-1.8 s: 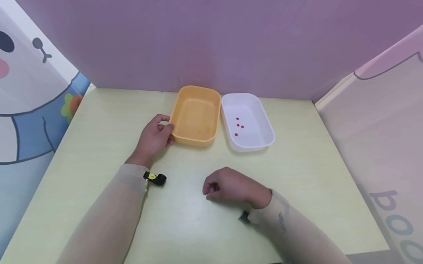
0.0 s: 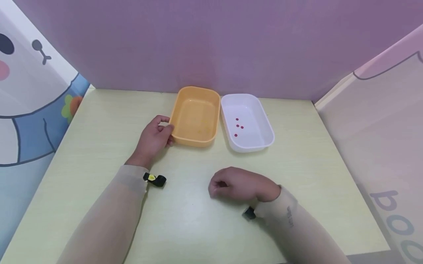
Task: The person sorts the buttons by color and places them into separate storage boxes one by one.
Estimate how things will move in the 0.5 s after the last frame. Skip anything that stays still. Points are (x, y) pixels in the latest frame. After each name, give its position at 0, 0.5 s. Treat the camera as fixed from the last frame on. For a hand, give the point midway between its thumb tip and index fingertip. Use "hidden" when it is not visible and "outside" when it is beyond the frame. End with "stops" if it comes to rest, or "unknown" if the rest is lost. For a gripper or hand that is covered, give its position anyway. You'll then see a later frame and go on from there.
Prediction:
red button: (211, 197) (223, 169)
right hand: (213, 193) (223, 170)

